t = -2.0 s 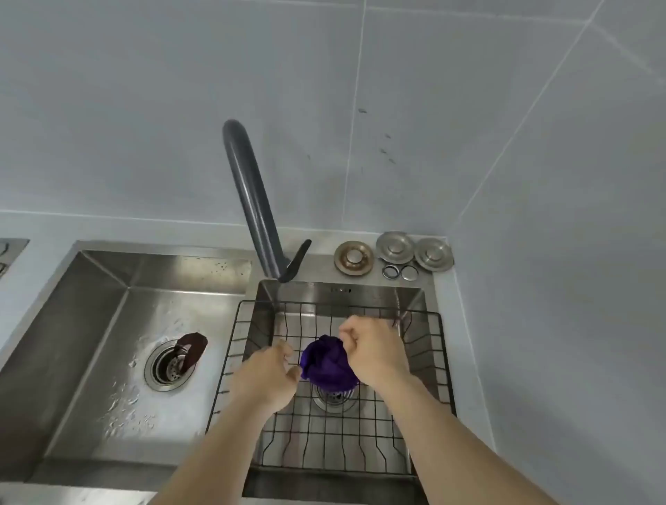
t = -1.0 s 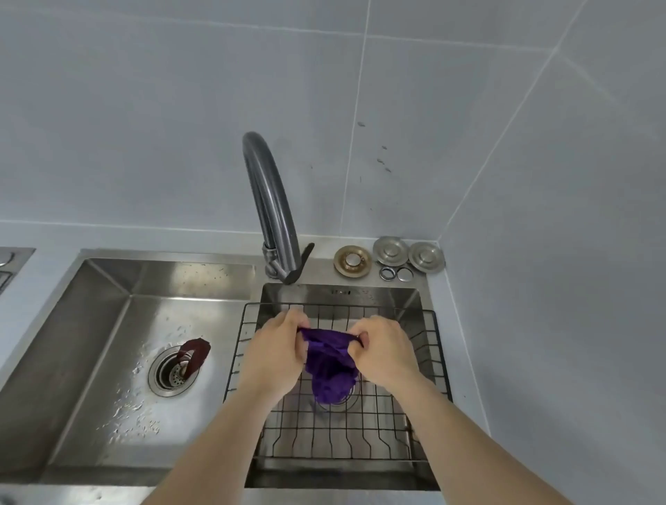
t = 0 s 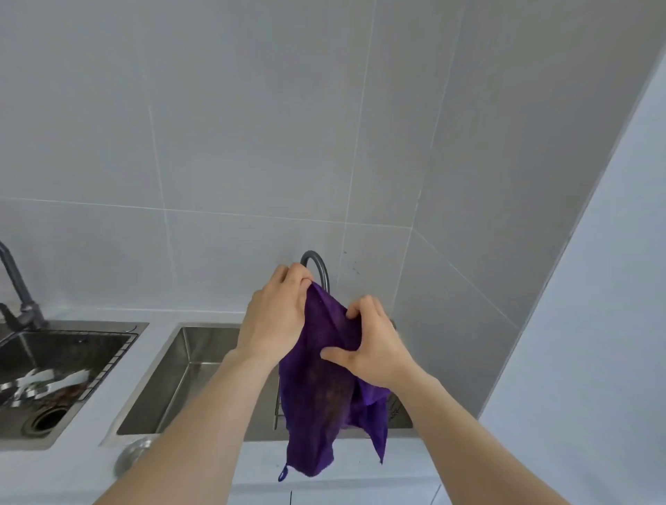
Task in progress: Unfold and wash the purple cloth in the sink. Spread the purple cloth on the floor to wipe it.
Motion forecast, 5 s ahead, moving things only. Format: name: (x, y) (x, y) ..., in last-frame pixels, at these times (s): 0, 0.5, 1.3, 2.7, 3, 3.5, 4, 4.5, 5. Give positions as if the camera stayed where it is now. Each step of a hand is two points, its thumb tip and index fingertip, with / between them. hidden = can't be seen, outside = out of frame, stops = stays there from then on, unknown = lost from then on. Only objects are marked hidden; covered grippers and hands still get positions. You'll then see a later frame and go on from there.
purple cloth: (323, 385) (376, 403) outside outside outside outside outside outside outside
left hand: (305, 278)/(307, 285) (345, 309)/(342, 314) outside outside outside outside outside stops
right hand: (327, 350)/(350, 323) (452, 364)/(428, 352) outside outside outside outside outside outside outside

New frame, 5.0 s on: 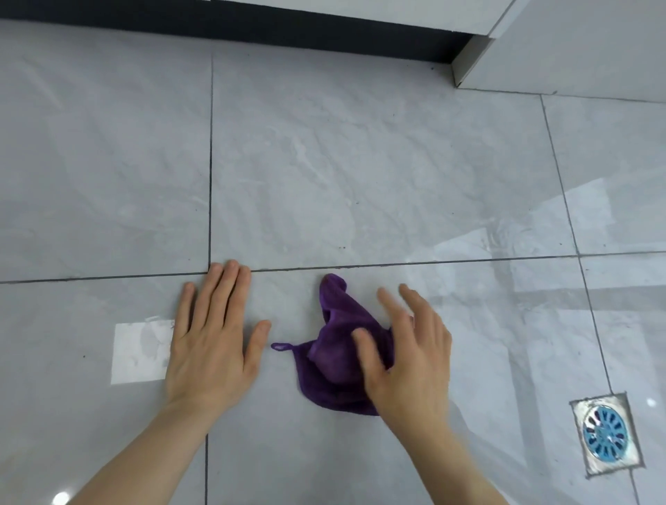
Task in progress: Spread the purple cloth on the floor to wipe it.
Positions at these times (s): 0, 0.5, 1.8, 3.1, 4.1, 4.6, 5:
purple cloth: (343, 356) (383, 279) (331, 342) (338, 427) (336, 328) (320, 297) (319, 317)
left hand: (259, 321)/(237, 271) (260, 322)/(238, 272) (252, 318)/(241, 270) (321, 437)/(322, 410) (271, 312)/(250, 261) (270, 309)/(249, 260) (262, 307)/(249, 259)
right hand: (362, 331)/(378, 295) (369, 275)/(383, 242) (292, 379)/(294, 327) (373, 430)/(349, 413) (290, 344)/(327, 285) (284, 303)/(300, 266) (294, 327)/(294, 294)

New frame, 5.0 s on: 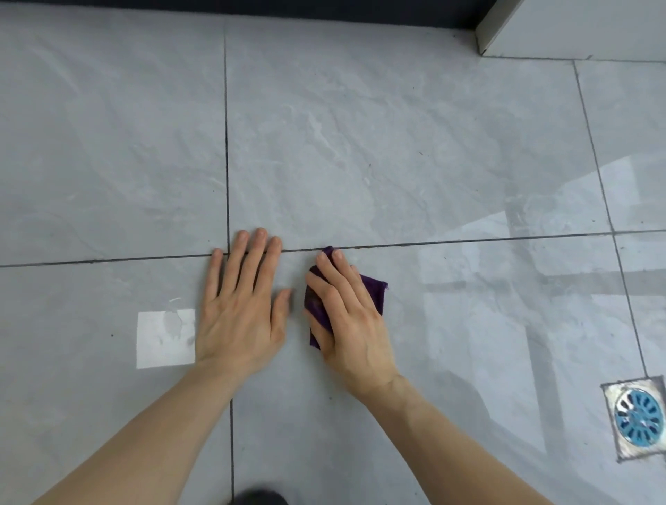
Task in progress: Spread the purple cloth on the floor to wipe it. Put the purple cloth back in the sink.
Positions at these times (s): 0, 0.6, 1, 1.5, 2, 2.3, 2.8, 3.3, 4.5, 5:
purple cloth: (339, 298) (350, 263) (387, 263) (327, 294) (335, 304) (339, 313) (338, 339) (396, 369) hidden hidden
left hand: (281, 288)/(268, 240) (279, 287)/(267, 239) (280, 288)/(268, 239) (274, 289)/(267, 240) (275, 294)/(271, 240) (343, 338)/(349, 268) (322, 379)/(322, 332) (387, 403)/(374, 342) unknown
right hand: (314, 307)/(313, 275) (312, 274)/(325, 234) (352, 263)/(388, 228) (295, 303)/(302, 265) (315, 345)/(346, 276) (327, 343)/(341, 277) (355, 355)/(333, 317) (408, 402)/(399, 340) unknown

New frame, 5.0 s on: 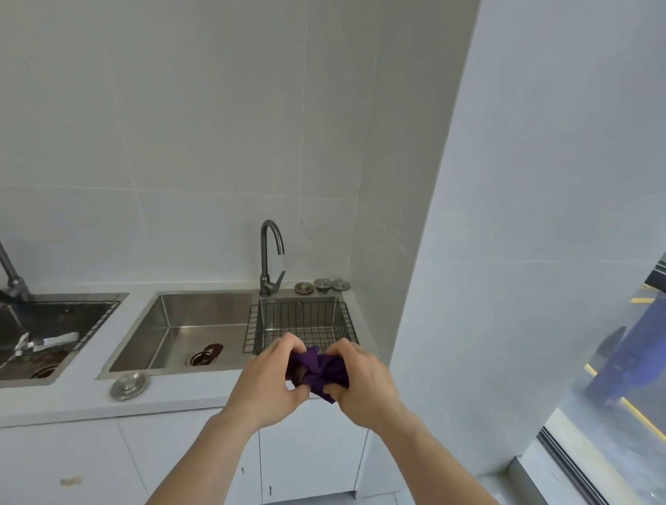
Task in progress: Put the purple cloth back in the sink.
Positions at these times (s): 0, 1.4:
purple cloth: (317, 372) (297, 315)
left hand: (305, 391)/(306, 361) (293, 324)/(290, 312)
right hand: (328, 386)/(327, 357) (303, 319)/(300, 309)

